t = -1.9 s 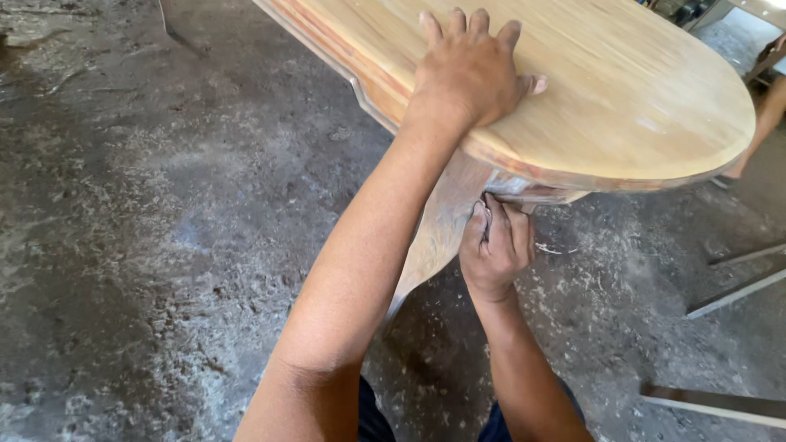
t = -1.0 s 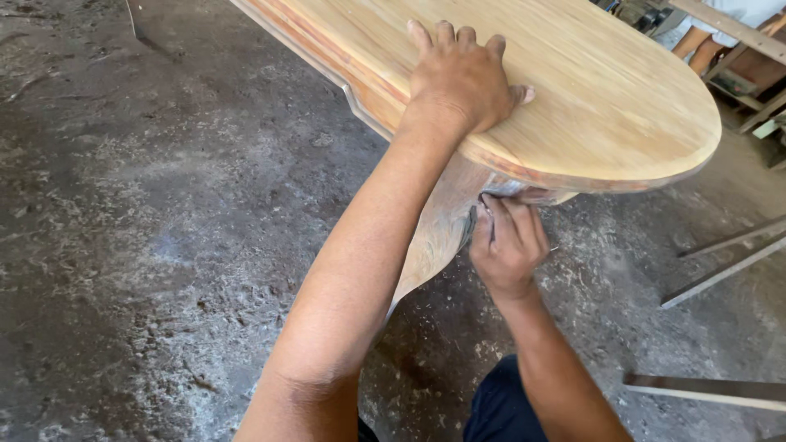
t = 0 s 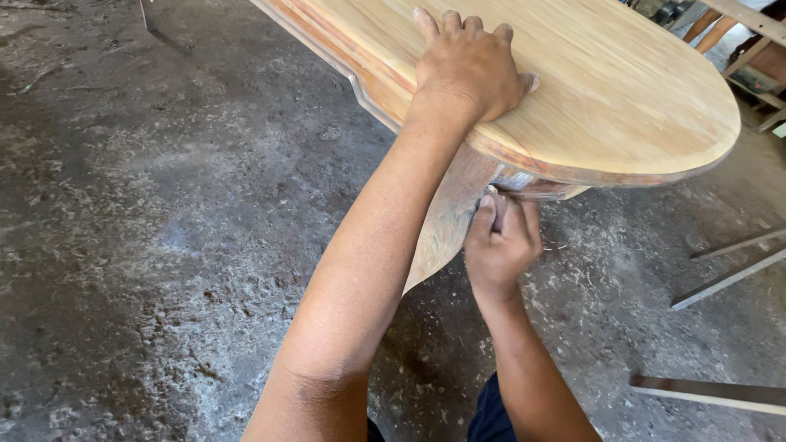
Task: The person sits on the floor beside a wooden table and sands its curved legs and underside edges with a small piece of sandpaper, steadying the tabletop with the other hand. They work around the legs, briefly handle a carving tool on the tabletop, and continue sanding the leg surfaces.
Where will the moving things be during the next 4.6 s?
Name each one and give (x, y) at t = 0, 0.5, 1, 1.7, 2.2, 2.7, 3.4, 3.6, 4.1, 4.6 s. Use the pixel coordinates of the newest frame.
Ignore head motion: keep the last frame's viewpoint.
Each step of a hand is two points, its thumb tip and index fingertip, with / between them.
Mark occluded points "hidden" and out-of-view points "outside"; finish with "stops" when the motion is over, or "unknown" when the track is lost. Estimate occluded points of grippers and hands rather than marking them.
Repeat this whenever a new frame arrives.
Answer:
small folded piece of sandpaper: (496, 206) (497, 209) (499, 209) (513, 191) (522, 188) (502, 206) (526, 212) (529, 211) (506, 196) (504, 188)
right hand: (496, 199)/(497, 189) (499, 194)/(503, 182) (496, 198)/(496, 188) (502, 188)/(500, 184) (507, 190)/(506, 180) (503, 185)/(508, 172) (523, 213)/(515, 196) (522, 207)/(532, 195) (504, 190)/(505, 184) (503, 186)/(503, 181)

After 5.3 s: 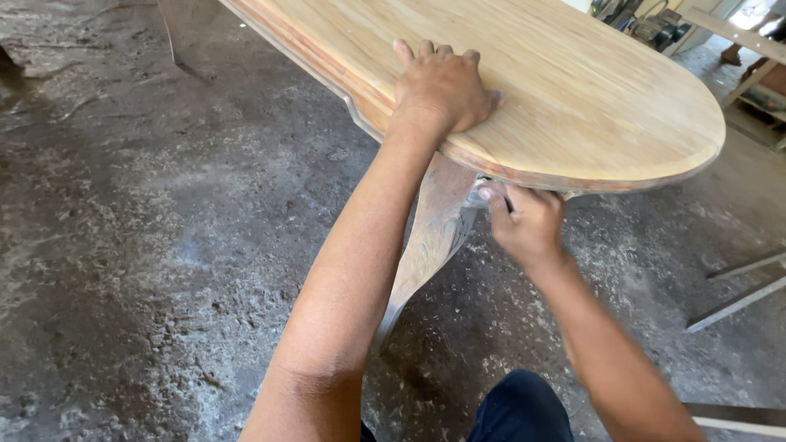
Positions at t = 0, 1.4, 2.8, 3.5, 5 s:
small folded piece of sandpaper: (495, 192) (532, 212) (497, 221) (571, 211) (574, 205)
right hand: (486, 190)/(484, 191) (523, 210)/(518, 202) (480, 212)/(488, 212) (538, 206)/(542, 206) (593, 210)/(586, 204)

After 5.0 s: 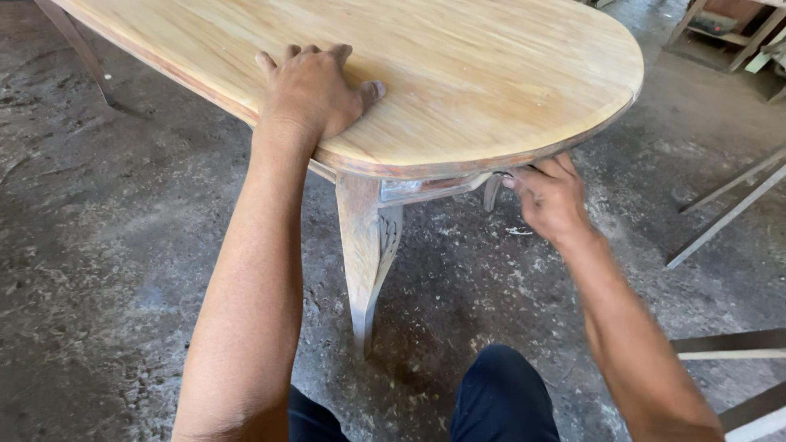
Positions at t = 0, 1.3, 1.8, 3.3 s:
small folded piece of sandpaper: (506, 176) (424, 191) stops
right hand: (526, 177)/(517, 172) (418, 198)/(441, 186) (429, 194)/(417, 181) (431, 187)/(427, 179)

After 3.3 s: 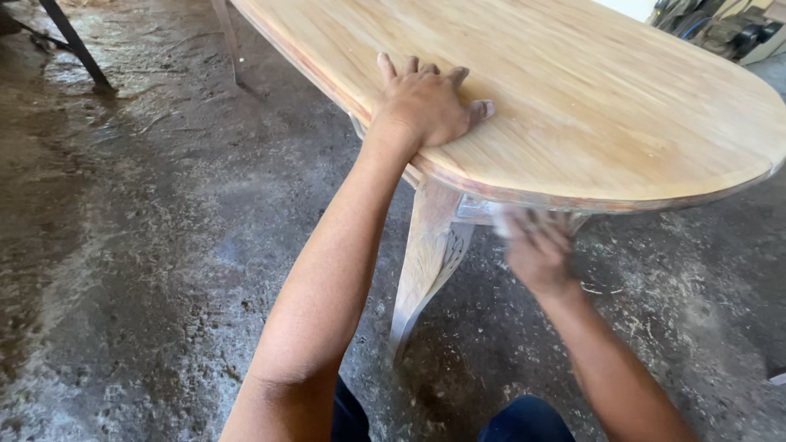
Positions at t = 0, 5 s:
small folded piece of sandpaper: (506, 221) (486, 226)
right hand: (511, 218)/(510, 209) (474, 223)/(475, 204)

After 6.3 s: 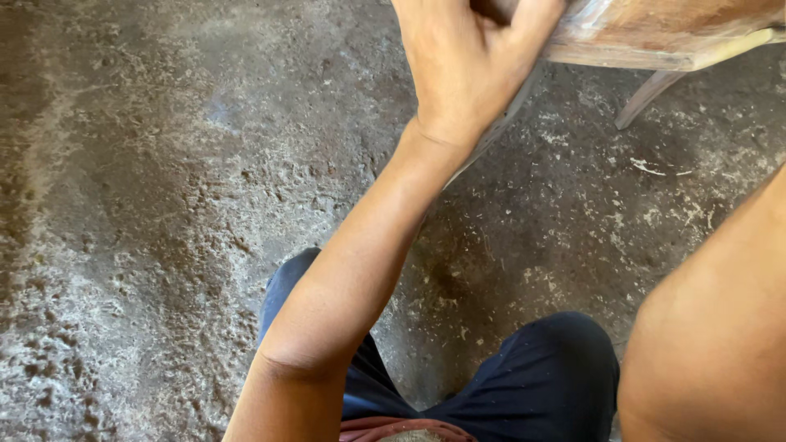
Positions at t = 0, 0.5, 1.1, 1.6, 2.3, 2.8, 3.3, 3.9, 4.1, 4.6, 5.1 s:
left hand: outside/(496, 1) outside outside (391, 186)/(406, 143) outside unknown

